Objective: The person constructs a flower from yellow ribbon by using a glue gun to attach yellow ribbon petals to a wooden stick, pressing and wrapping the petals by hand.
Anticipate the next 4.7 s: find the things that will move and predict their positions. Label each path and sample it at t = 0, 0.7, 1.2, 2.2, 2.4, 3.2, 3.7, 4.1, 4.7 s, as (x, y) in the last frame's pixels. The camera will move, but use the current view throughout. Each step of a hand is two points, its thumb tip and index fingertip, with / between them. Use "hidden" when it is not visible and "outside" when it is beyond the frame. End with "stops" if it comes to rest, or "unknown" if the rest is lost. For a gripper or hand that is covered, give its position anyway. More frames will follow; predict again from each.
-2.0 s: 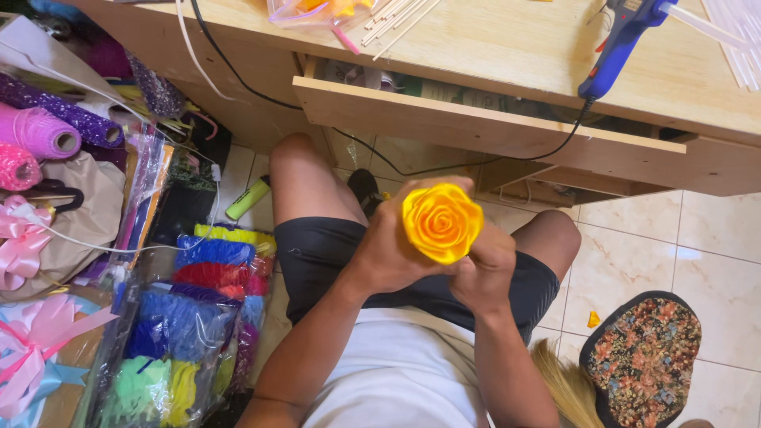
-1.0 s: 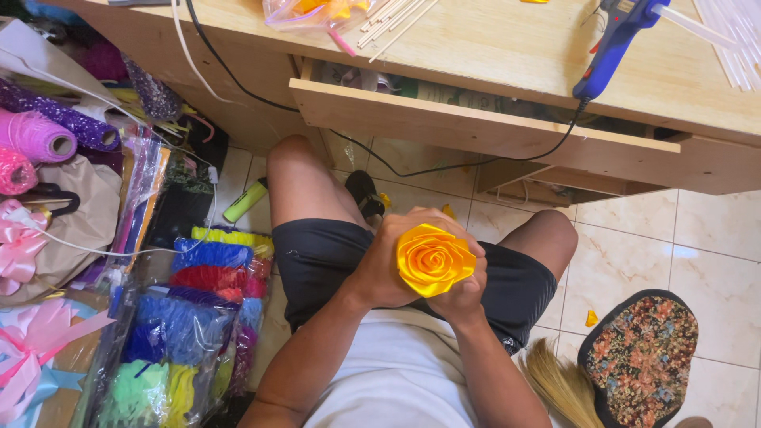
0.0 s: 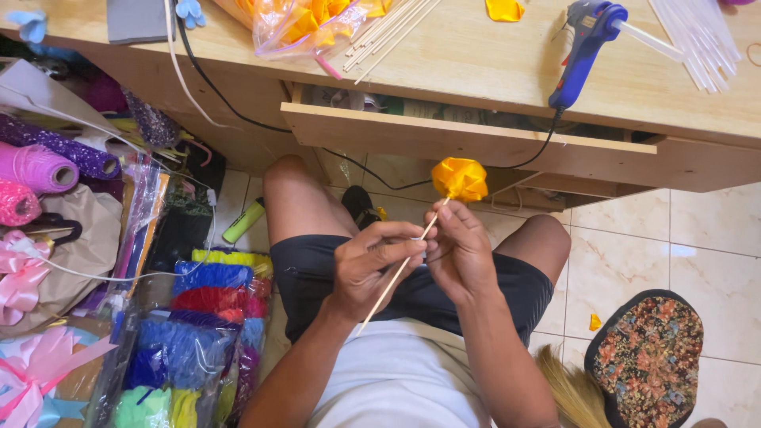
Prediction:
yellow ribbon rose on a wooden stick: (459, 182) (426, 181) (424, 194) (410, 193) stops
blue hot glue gun: (586, 45) (590, 40) (541, 184) (474, 241) stops
left hand: (423, 252)/(425, 241) (395, 215)/(397, 201) (402, 205)/(404, 188) (414, 213)/(420, 202) (417, 213)/(421, 201) (419, 213)/(423, 203) (419, 207)/(420, 205) stops
right hand: (444, 209)/(436, 207) (557, 57)/(564, 65) (528, 206)/(526, 189) (458, 248)/(456, 261) (459, 249)/(456, 262) (464, 253)/(460, 264) (461, 252)/(457, 261) stops

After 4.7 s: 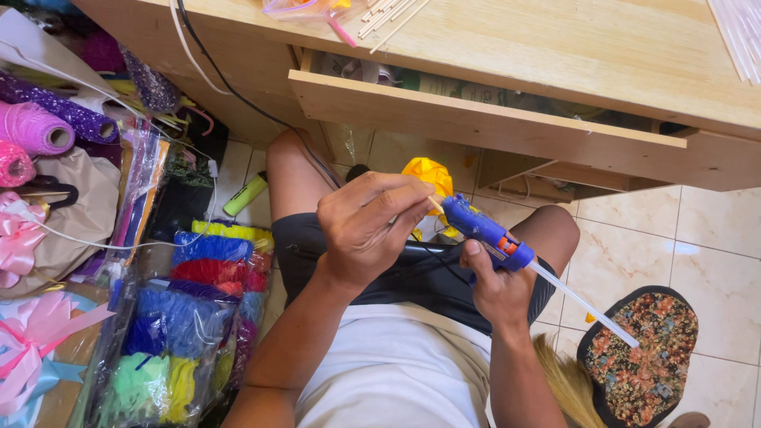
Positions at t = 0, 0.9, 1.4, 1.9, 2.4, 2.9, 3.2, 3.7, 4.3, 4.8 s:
right hand: (470, 243)/(464, 249) (475, 239)/(467, 252) (471, 244)/(462, 255) (471, 243)/(463, 250) (468, 245)/(460, 255) (469, 242)/(462, 257) (464, 247)/(459, 261) (469, 242)/(461, 257) (469, 248)/(463, 264) (475, 244)/(468, 265)

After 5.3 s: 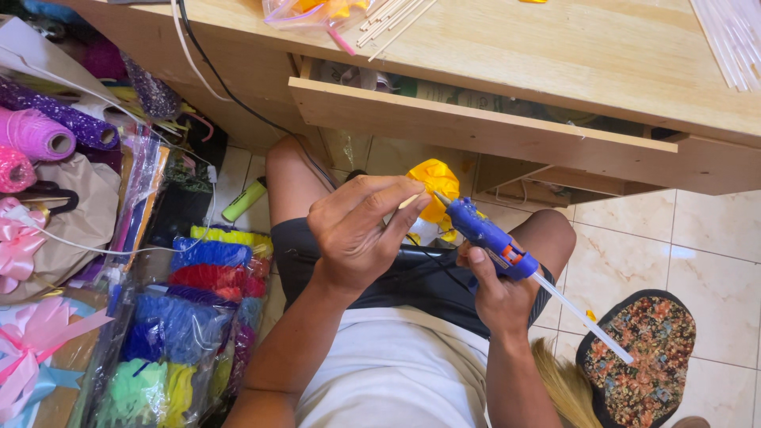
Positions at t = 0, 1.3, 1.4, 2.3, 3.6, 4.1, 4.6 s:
yellow ribbon rose on a wooden stick: (433, 189) (440, 172) (458, 178) outside hidden hidden hidden
blue hot glue gun: (490, 239) (503, 255) (528, 259) (651, 238) (656, 28) stops
left hand: (426, 195)/(423, 191) (465, 168)/(455, 169) (490, 134)/(472, 135) outside (401, 61)/(403, 72) outside outside
right hand: (470, 245)/(462, 244) (482, 266)/(474, 262) (508, 269)/(497, 265) (644, 241)/(619, 231) (623, 131)/(654, 115) (512, 201)/(521, 187) (503, 137)/(505, 127)

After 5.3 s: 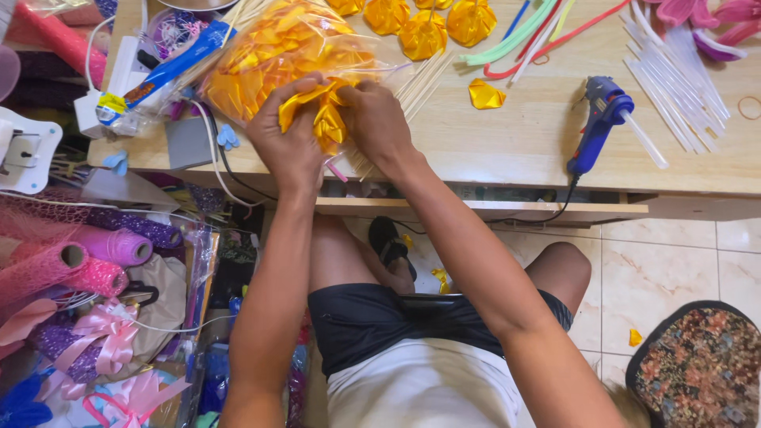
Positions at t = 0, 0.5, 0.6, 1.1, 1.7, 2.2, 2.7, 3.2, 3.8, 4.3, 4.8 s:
bunch of yellow ribbon petals: (317, 109) (445, 110) (461, 109) (476, 112) (461, 121) stops
left hand: (320, 94)/(314, 85) (426, 125)/(429, 111) (446, 122)/(449, 101) (455, 133)/(457, 116) (456, 128)/(458, 127) (432, 117)/(428, 132) (406, 123)/(410, 122) (441, 195)/(436, 195) (436, 190)/(437, 183) (423, 210)/(418, 204) (462, 180)/(469, 167)
right hand: (335, 107)/(339, 102) (457, 110)/(458, 98) (475, 119)/(478, 99) (514, 130)/(521, 116) (520, 100)/(524, 90) (522, 105)/(521, 102) (527, 113)/(526, 109) (485, 165)/(491, 163) (527, 205)/(523, 207) (575, 193)/(572, 193) (515, 153)/(511, 154)

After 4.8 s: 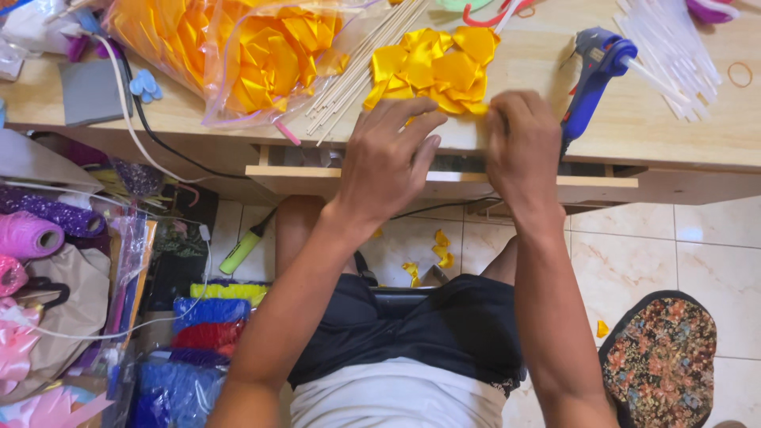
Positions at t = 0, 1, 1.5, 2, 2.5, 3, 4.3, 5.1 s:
blue hot glue gun: (593, 77) (610, 57) (534, 215) (519, 208) (507, 235) (502, 249) (576, 101) (576, 101)
yellow ribbon petal: hidden (402, 203) (414, 174) (424, 179) (417, 178) (408, 184) (372, 249) (355, 242)
left hand: (435, 137)/(444, 118) (392, 209)/(391, 198) (411, 189)/(401, 169) (419, 193)/(413, 171) (414, 193)/(405, 173) (404, 200)/(395, 178) (362, 264)/(361, 247) (344, 257)/(342, 243)
right hand: (496, 108)/(491, 110) (587, 78)/(594, 87) (510, 223)/(499, 227) (495, 217)/(492, 232) (481, 240)/(480, 259) (479, 255)/(491, 273) (345, 133)/(333, 133) (410, 126)/(388, 133)

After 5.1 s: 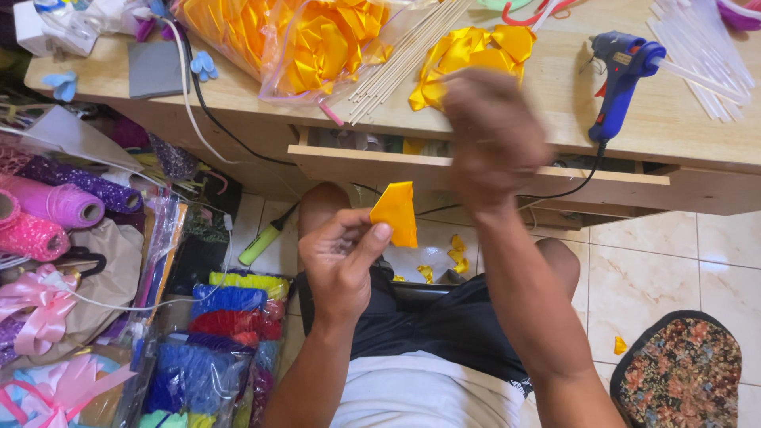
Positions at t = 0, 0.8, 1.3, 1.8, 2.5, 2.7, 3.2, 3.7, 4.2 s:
yellow ribbon petal: (396, 214) (437, 210) (438, 211) (439, 212) (449, 223) (447, 224) (441, 212) (454, 209) (456, 213)
thin wooden stick: (452, 76) (475, 245) (498, 241) (515, 251) (514, 246) (514, 248) (503, 247) (504, 251) (508, 257)
left hand: (386, 226)/(383, 215) (429, 221)/(425, 211) (430, 224)/(429, 214) (429, 222)/(428, 213) (440, 231)/(438, 220) (438, 229)/(437, 220) (428, 235)/(428, 208) (451, 241)/(428, 207) (450, 231)/(425, 203)
right hand: (463, 98)/(441, 105) (476, 238)/(472, 248) (489, 232)/(481, 249) (479, 241)/(470, 256) (478, 238)/(469, 256) (477, 241)/(470, 261) (476, 232)/(472, 249) (478, 233)/(469, 246) (471, 235)/(464, 241)

